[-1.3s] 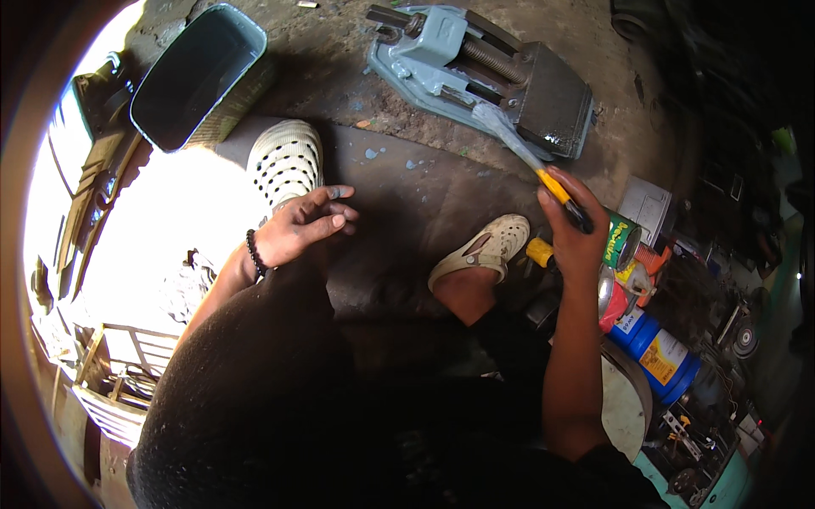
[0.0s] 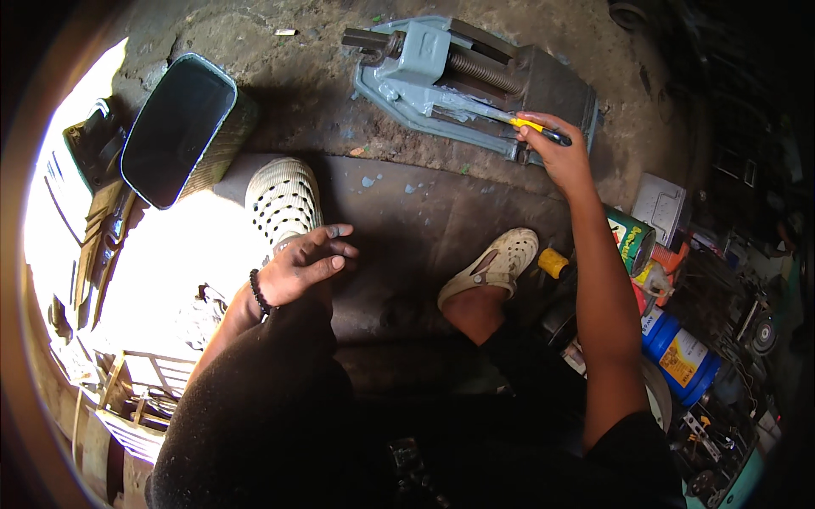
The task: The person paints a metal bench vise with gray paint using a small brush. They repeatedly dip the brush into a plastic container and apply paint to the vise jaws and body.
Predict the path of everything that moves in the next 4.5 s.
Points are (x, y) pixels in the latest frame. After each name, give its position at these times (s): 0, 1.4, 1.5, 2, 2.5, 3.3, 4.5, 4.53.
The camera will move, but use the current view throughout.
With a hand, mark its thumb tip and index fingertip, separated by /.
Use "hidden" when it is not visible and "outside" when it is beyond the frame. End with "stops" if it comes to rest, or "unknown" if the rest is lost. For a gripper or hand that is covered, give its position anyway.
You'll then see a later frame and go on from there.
paintbrush with yellow and black handle: (509, 120) (484, 138) (483, 140) (456, 199) (501, 196) (474, 109) (474, 188) (469, 192)
right hand: (520, 128)/(516, 117) (483, 151)/(486, 129) (482, 153)/(484, 130) (452, 224)/(460, 192) (504, 217)/(511, 193) (482, 123)/(479, 107) (467, 210)/(475, 181) (462, 221)/(468, 191)

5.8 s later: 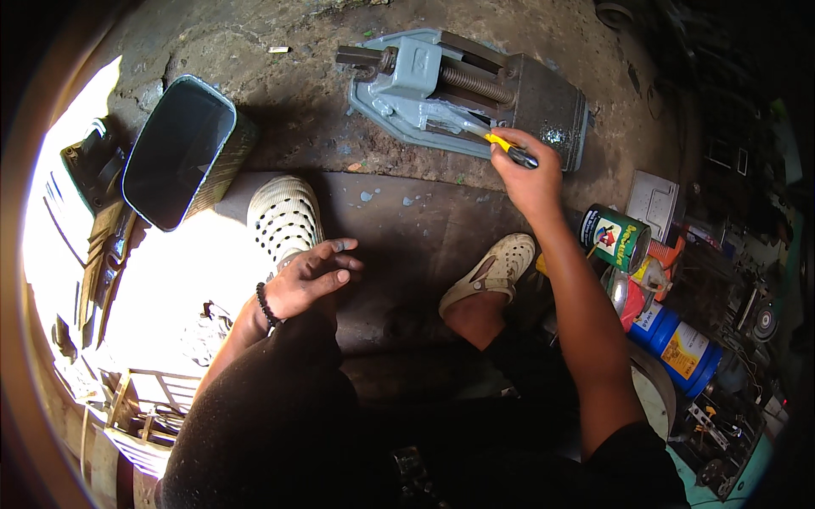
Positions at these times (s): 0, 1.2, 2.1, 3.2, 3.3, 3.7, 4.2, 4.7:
paintbrush with yellow and black handle: (485, 135) (544, 165) (508, 120) (500, 100) (500, 104) (499, 105) (484, 97) (497, 84)
left hand: (346, 276)/(354, 246) (348, 276)/(357, 245) (346, 280)/(356, 254) stops
right hand: (494, 147)/(495, 132) (562, 186)/(562, 165) (518, 127)/(516, 117) (505, 100)/(508, 100) (505, 104)/(508, 104) (500, 108)/(501, 102) (490, 103)/(489, 98) (510, 86)/(498, 75)

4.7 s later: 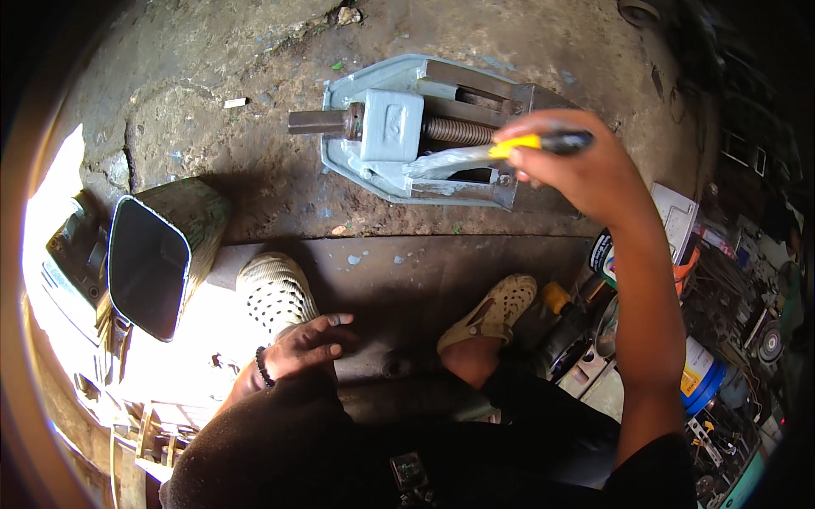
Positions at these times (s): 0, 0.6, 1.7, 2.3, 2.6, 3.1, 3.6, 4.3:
paintbrush with yellow and black handle: (494, 151) (536, 297) (394, 254) (395, 264) (393, 243) (387, 242) (465, 179) (447, 192)
right hand: (511, 156)/(497, 136) (557, 323)/(556, 295) (394, 276)/(396, 254) (394, 279)/(395, 260) (392, 261)/(395, 238) (388, 257)/(391, 235) (482, 197)/(471, 176) (469, 211)/(456, 188)

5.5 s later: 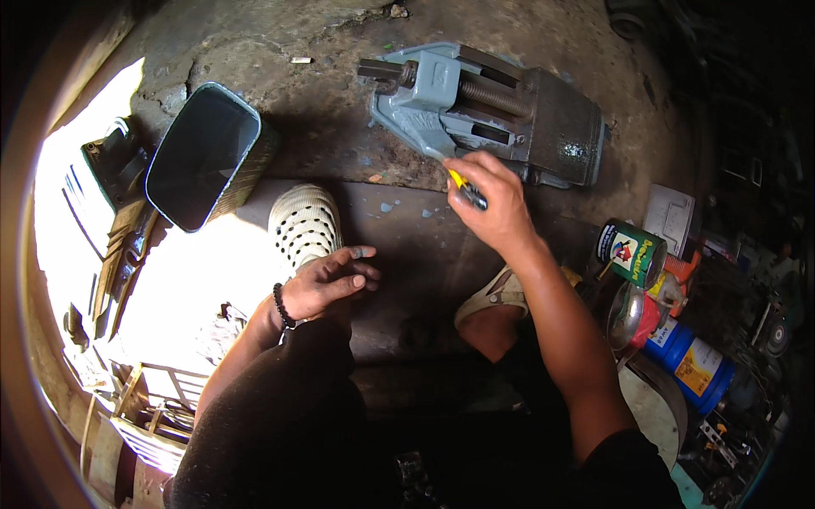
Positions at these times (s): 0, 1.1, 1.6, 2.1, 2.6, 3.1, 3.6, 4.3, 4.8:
paintbrush with yellow and black handle: (447, 165) (400, 149) (387, 144) (385, 147) (390, 123) (390, 123) (379, 143) (379, 162) (383, 163)
right hand: (451, 186)/(447, 162) (394, 161)/(401, 144) (383, 155)/(390, 135) (376, 160)/(382, 141) (377, 133)/(388, 121) (379, 131)/(389, 120) (378, 162)/(379, 136) (381, 183)/(374, 155) (383, 184)/(379, 158)

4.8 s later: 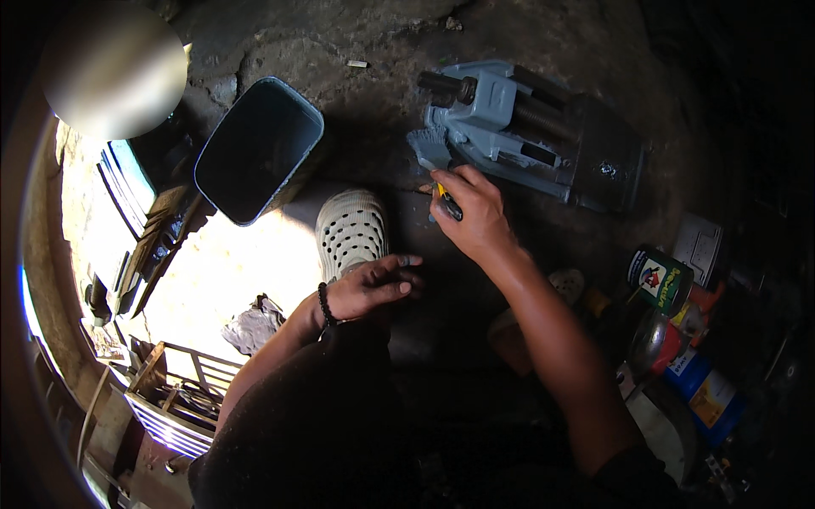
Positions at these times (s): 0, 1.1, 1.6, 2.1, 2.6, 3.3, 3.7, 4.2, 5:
paintbrush with yellow and black handle: (437, 176) (446, 158) (468, 172) (482, 206) (488, 200) (491, 191) (515, 241) (534, 261) (267, 183)
right hand: (436, 196)/(434, 170) (448, 175)/(446, 154) (475, 186)/(471, 165) (489, 226)/(488, 206) (490, 218)/(490, 198) (494, 200)/(495, 185) (523, 248)/(520, 238) (551, 267)/(542, 259) (266, 205)/(273, 169)

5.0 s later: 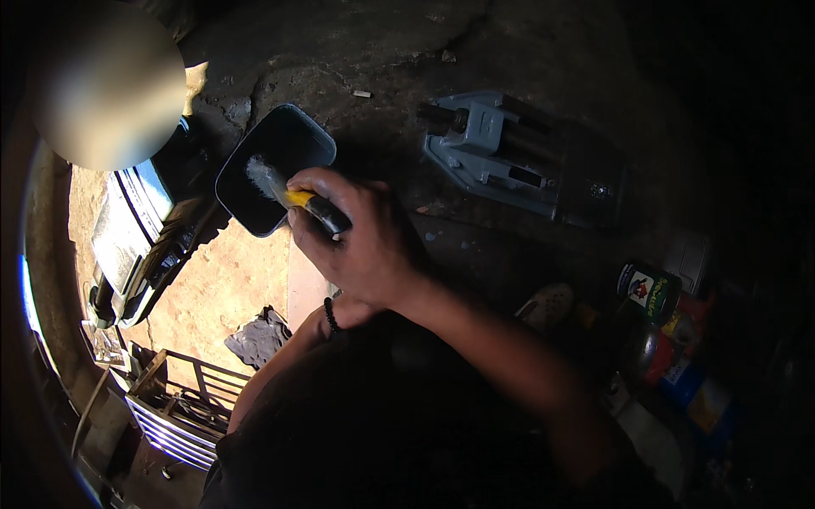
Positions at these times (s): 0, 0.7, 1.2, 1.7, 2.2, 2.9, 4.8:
paintbrush with yellow and black handle: (293, 197) (287, 174) (341, 127) (400, 124) (404, 126) (493, 179) (506, 235)
rectangular plastic paint container: (274, 165) (274, 165) (284, 167) (314, 154) (315, 151) (287, 144) (266, 164)
left hand: (398, 298)/(404, 280) (395, 298)/(403, 279) (299, 236)/(210, 175) (299, 211)/(246, 138) (301, 206)/(250, 132) (293, 192)/(227, 144) (385, 285)/(388, 263)
right hand: (292, 215)/(297, 186) (285, 181)/(293, 171) (347, 113)/(355, 111) (406, 116)/(418, 113) (414, 133)/(416, 118) (507, 195)/(503, 171) (503, 250)/(501, 232)

